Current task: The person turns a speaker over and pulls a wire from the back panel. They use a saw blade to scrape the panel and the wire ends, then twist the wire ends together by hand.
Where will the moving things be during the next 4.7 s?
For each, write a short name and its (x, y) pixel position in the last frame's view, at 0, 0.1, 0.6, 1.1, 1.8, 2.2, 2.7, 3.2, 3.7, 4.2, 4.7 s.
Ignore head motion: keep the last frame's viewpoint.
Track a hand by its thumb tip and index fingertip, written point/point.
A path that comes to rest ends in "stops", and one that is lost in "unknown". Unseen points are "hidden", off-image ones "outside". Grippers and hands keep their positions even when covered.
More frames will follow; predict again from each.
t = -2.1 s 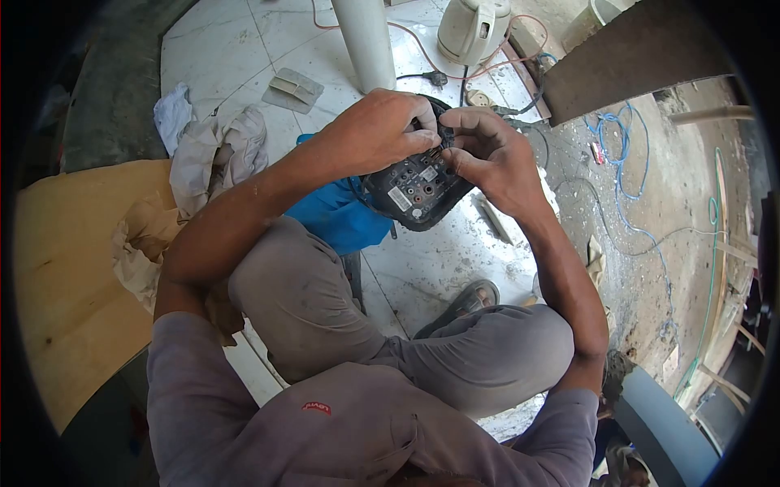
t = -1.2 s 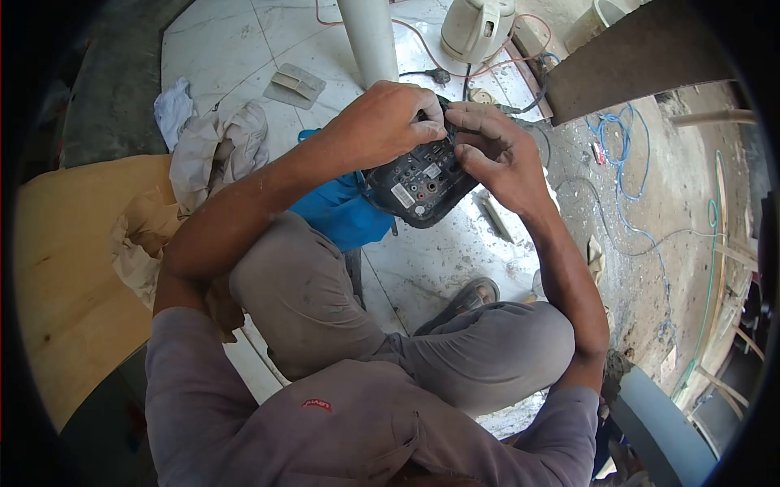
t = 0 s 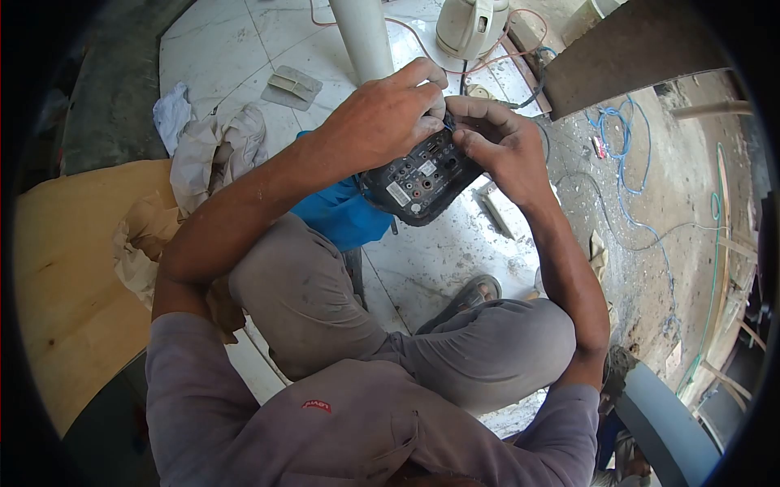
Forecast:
black cable with connector and blue wire end: (446, 121) (447, 121) (445, 121) (443, 113) (438, 103) (440, 98) (441, 98) (456, 104) (443, 107) (441, 110) (449, 109)
left hand: (436, 118)/(431, 102) (434, 119)/(429, 103) (434, 122)/(428, 104) (434, 115)/(424, 103) (444, 115)/(433, 90) (445, 111)/(433, 85) (452, 111)/(436, 89) (454, 100)/(442, 86) (444, 86)/(438, 98) (443, 88)/(447, 103) (452, 118)/(453, 117)
right hand: (462, 132)/(454, 105) (461, 135)/(451, 105) (460, 135)/(446, 104) (457, 128)/(448, 106) (458, 119)/(450, 99) (463, 106)/(461, 87) (465, 105)/(463, 89) (475, 108)/(465, 90) (469, 113)/(465, 87) (457, 114)/(457, 102) (466, 114)/(468, 106)

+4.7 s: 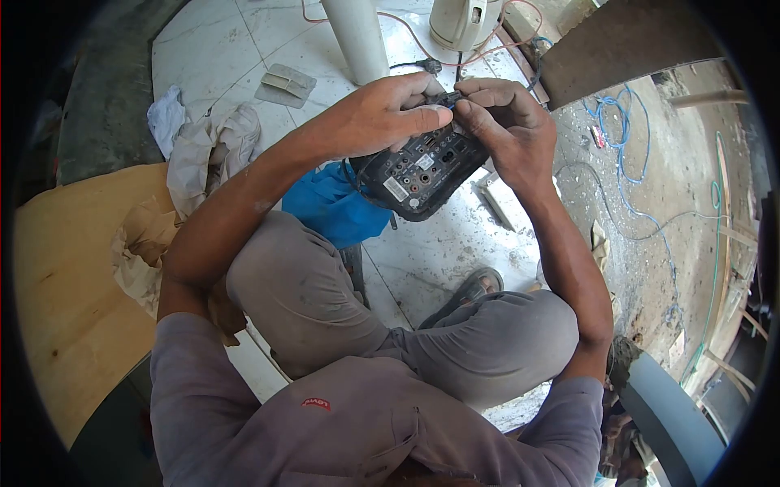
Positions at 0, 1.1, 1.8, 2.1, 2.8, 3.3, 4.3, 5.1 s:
black cable with connector and blue wire end: (445, 101) (441, 99) (442, 100) (435, 94) (447, 102) (440, 115) (447, 120) (451, 119)
left hand: (448, 110)/(449, 110) (438, 107)/(443, 85) (434, 105)/(439, 90) (432, 101)/(433, 86) (440, 106)/(450, 86) (434, 116)/(435, 100) (445, 124)/(447, 115) (447, 122)/(444, 117)
right hand: (462, 106)/(465, 97) (460, 111)/(461, 90) (455, 108)/(459, 99) (457, 106)/(459, 89) (469, 105)/(464, 89) (461, 122)/(456, 108) (471, 121)/(480, 94) (470, 129)/(486, 115)

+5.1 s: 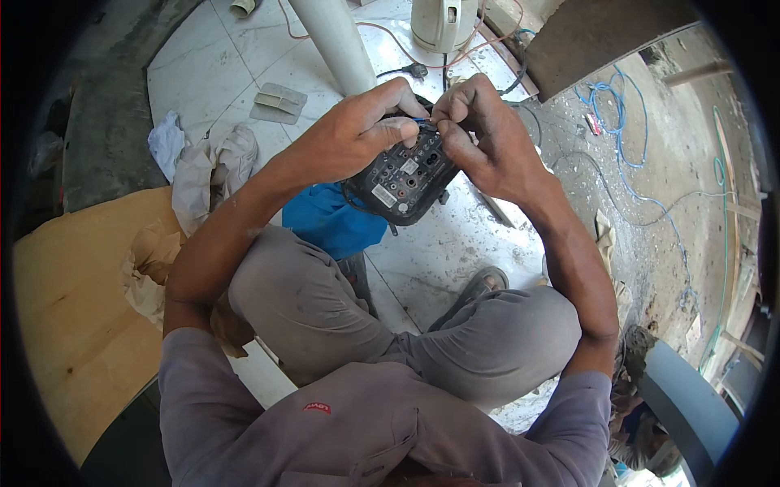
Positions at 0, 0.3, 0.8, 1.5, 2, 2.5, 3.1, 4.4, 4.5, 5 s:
black cable with connector and blue wire end: (422, 122) (423, 116) (420, 116) (422, 114) (425, 122) (423, 132) (420, 115) (392, 135) (402, 135) (405, 123)
orange and black hacksaw blade: (394, 229) (394, 229) (394, 229) (394, 229) (394, 229) (394, 229) (394, 229) (429, 243) (430, 239) (532, 266)
left hand: (417, 125)/(417, 120) (421, 120)/(417, 106) (417, 115)/(415, 104) (416, 114)/(420, 112) (416, 109)/(424, 115) (419, 126)/(422, 129) (418, 114)/(423, 113) (399, 145)/(405, 137) (407, 145)/(410, 139) (409, 122)/(413, 122)
right hand: (442, 129)/(456, 113) (449, 113)/(462, 96) (442, 117)/(449, 106) (438, 131)/(439, 119) (444, 122)/(443, 127) (440, 137)/(445, 137) (442, 144)/(450, 129) (445, 264)/(438, 250) (441, 250)/(437, 239) (527, 272)/(525, 262)

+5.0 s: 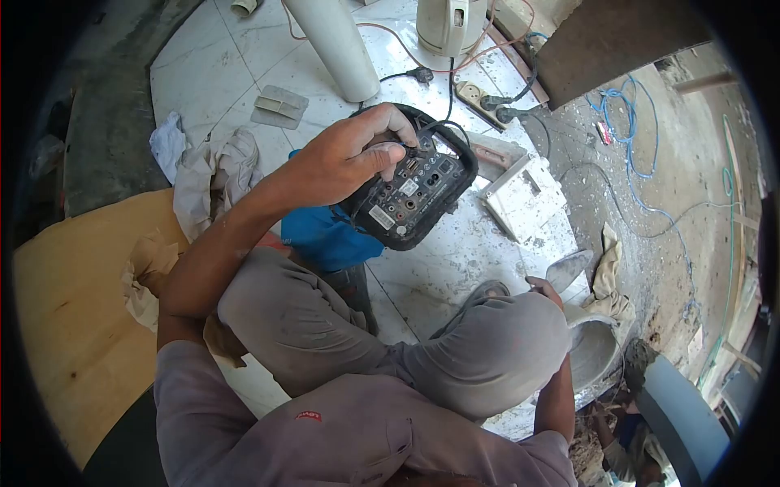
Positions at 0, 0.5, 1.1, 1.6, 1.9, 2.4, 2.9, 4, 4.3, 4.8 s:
black cable with connector and blue wire end: (402, 146) (404, 151) (389, 150) (393, 151) (387, 148) (379, 131) (360, 125) (365, 141) (350, 127) (355, 132)
orange and black hacksaw blade: (534, 287) (387, 98) (351, 115) (359, 114) (371, 119) (359, 99) (359, 105) (346, 119) (355, 115) (355, 117)
left hand: (407, 147)/(412, 143) (417, 165)/(413, 144) (416, 168)/(420, 150) (418, 173)/(425, 152) (415, 167)/(417, 155) (410, 148)/(405, 136) (402, 152)/(398, 131) (399, 167)/(395, 141) (389, 153)/(379, 128) (387, 159)/(379, 132)
right hand: (529, 291)/(527, 280) (489, 175)/(478, 164) (445, 172)/(432, 143) (454, 172)/(435, 138) (461, 184)/(440, 144) (467, 179)/(446, 131) (474, 197)/(456, 148) (474, 200)/(454, 147) (475, 187)/(461, 146) (477, 199)/(463, 147)

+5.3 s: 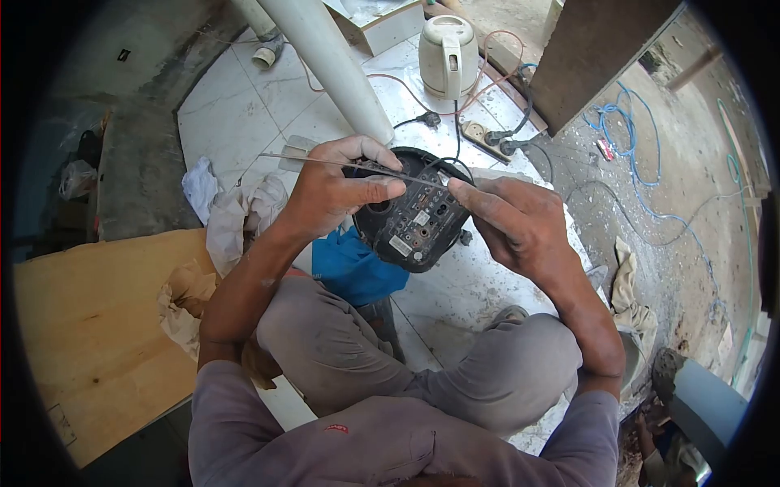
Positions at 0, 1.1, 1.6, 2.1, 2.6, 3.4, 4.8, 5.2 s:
black cable with connector and blue wire end: (370, 169) (376, 180) (382, 160) (399, 173) (411, 162) (472, 197) (497, 238) (493, 238)
orange and black hacksaw blade: (368, 169) (374, 170) (352, 123) (345, 145) (409, 126) (485, 156) (514, 237) (513, 236)
left hand: (396, 185)/(391, 167) (408, 205)/(403, 179) (390, 164)/(396, 157) (396, 158)/(407, 148) (426, 161)/(426, 157) (471, 186)/(471, 186) (507, 239)/(502, 233) (506, 238)/(501, 236)
right hand: (476, 211)/(447, 179) (465, 217)/(451, 190) (461, 199)/(456, 173) (446, 200)/(445, 176) (470, 198)/(467, 184) (526, 239)/(525, 220) (524, 291)/(527, 267) (526, 289)/(528, 266)

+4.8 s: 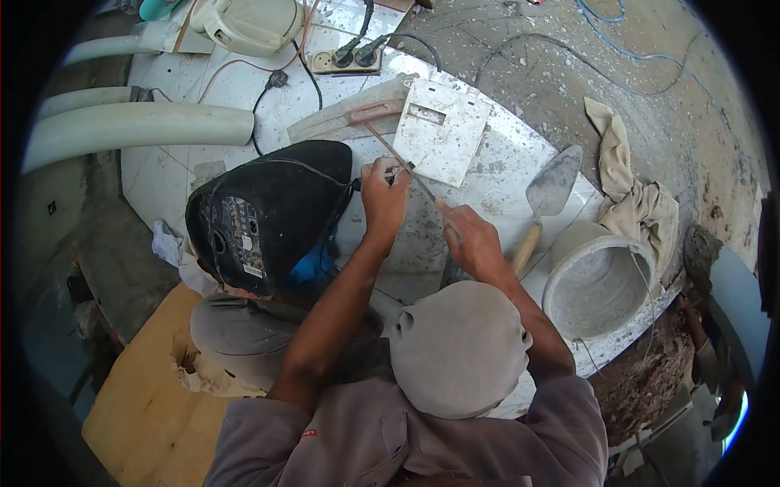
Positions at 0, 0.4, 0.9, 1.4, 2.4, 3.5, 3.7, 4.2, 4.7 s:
right hand: (448, 228)/(439, 198) (452, 223)/(442, 194) (464, 219)/(443, 187) (466, 219)/(442, 187) (458, 214)/(435, 183) (458, 219)/(442, 186) (451, 212)/(435, 183) (447, 209)/(436, 176) (448, 217)/(430, 179)

